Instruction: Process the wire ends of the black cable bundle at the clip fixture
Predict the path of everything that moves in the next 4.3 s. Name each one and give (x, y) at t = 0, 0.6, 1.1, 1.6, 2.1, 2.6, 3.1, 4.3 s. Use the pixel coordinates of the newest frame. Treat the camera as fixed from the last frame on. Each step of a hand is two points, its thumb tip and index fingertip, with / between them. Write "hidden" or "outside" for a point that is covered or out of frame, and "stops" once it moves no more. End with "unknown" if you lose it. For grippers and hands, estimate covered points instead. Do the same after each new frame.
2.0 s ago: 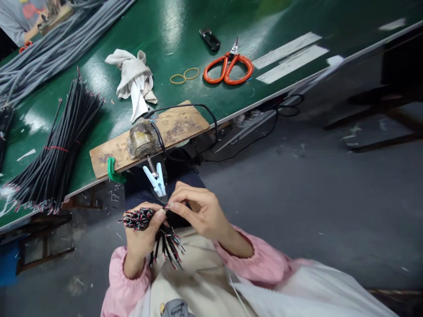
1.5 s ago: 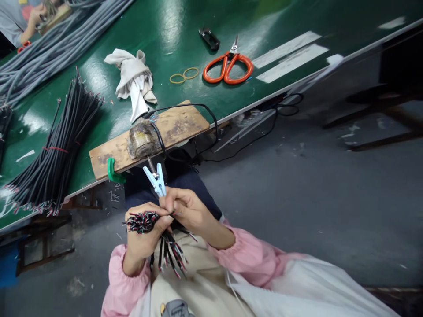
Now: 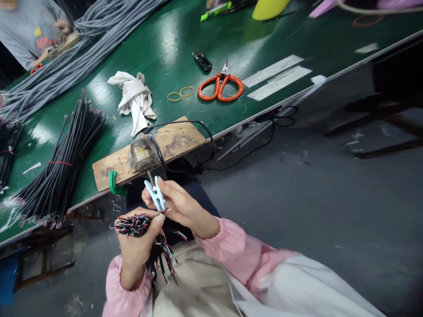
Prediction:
bundle of black cables with stripped ends: (148, 235) (153, 241) (161, 245) (157, 246) (154, 247) (151, 245) (151, 248) (163, 246)
left hand: (161, 213)/(162, 219) (172, 219)/(168, 238) (177, 225)/(170, 229) (172, 224)/(171, 231) (171, 224)/(170, 233) (164, 221)/(162, 231) (167, 224)/(168, 230) (184, 227)/(176, 235)
right hand: (157, 178)/(149, 202) (173, 210)/(174, 219) (171, 213)/(175, 224) (176, 215)/(170, 219) (170, 214)/(171, 223) (168, 212)/(163, 219) (162, 193)/(158, 205) (166, 231)/(162, 232)

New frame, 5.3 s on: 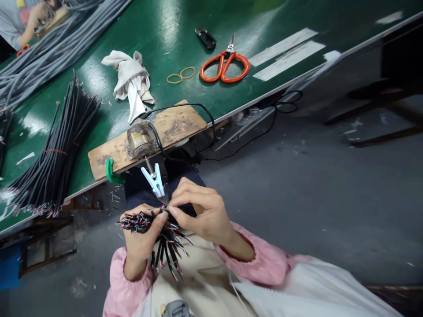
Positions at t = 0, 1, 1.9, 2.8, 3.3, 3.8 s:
right hand: (166, 203)/(168, 212) (162, 179)/(160, 194) (167, 189)/(169, 196) (171, 199)/(169, 207) (165, 200)/(166, 211) (165, 197)/(167, 205)

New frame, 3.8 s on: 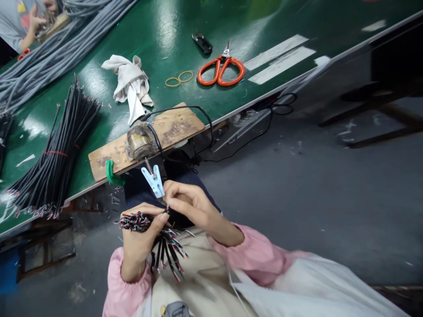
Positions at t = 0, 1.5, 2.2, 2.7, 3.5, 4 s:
left hand: (169, 212)/(168, 217) (164, 207)/(164, 215) (170, 217)/(158, 223) (170, 216)/(171, 221) (165, 211)/(165, 214) (172, 215)/(173, 222)
right hand: (165, 197)/(167, 205) (170, 193)/(164, 202) (165, 204)/(163, 211) (165, 205)/(163, 212) (167, 203)/(168, 215) (166, 203)/(167, 214)

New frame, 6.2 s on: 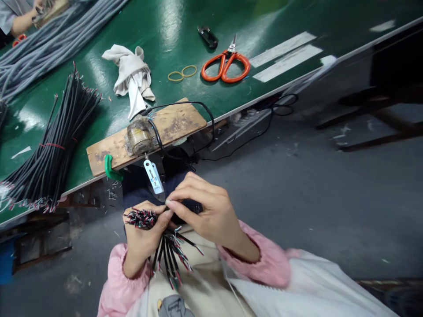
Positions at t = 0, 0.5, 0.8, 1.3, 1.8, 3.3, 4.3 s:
bundle of black cables with stripped ends: (157, 230) (151, 229) (150, 229) (149, 230) (147, 220) (151, 231) (151, 230)
left hand: (171, 207)/(172, 212) (165, 208)/(164, 215) (163, 208)/(162, 214) (164, 206)/(166, 213) (160, 198)/(159, 203) (164, 210)/(167, 219) (171, 209)/(169, 210)
right hand: (166, 200)/(168, 207) (164, 194)/(165, 207) (172, 197)/(164, 198) (162, 191)/(160, 191) (148, 162)/(146, 183) (169, 195)/(164, 203) (166, 200)/(166, 209)

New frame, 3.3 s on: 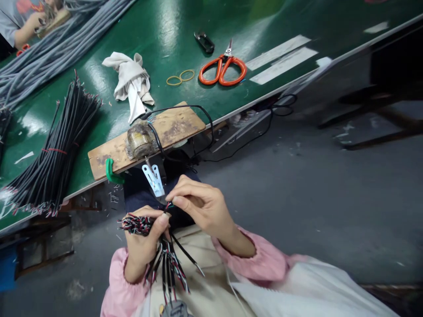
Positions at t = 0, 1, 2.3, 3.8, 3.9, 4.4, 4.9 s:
bundle of black cables with stripped ends: (153, 234) (153, 234) (149, 231) (154, 232) (152, 231) (148, 229) (144, 225)
left hand: (166, 213)/(169, 222) (172, 212)/(171, 213) (165, 206)/(166, 211) (166, 211)/(163, 215) (164, 211)/(162, 215) (167, 210)/(167, 216) (159, 205)/(157, 210)
right hand: (170, 198)/(165, 207) (167, 203)/(167, 212) (167, 179)/(167, 193) (168, 201)/(166, 211) (167, 202)/(165, 211) (162, 209)/(166, 216) (151, 164)/(149, 186)

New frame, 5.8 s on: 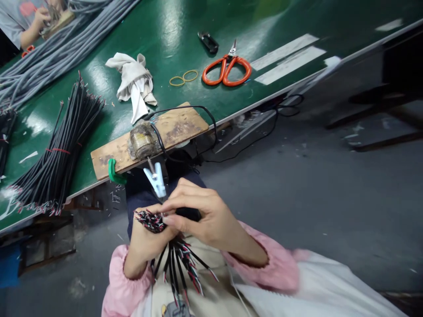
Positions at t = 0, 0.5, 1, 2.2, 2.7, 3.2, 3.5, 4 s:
bundle of black cables with stripped ends: (166, 233) (156, 232) (153, 234) (160, 229) (158, 230) stops
left hand: (187, 218)/(175, 223) (173, 213)/(165, 219) (169, 213)/(166, 216) (174, 211)/(173, 218) (171, 210)/(166, 215) (170, 210)/(167, 215) (171, 208)/(170, 214) (171, 209)/(170, 216)
right hand: (163, 211)/(163, 217) (166, 207)/(164, 210) (160, 177)/(156, 192) (164, 200)/(169, 205) (172, 195)/(172, 209) (168, 199)/(167, 206) (170, 198)/(172, 210) (168, 200)/(166, 210)

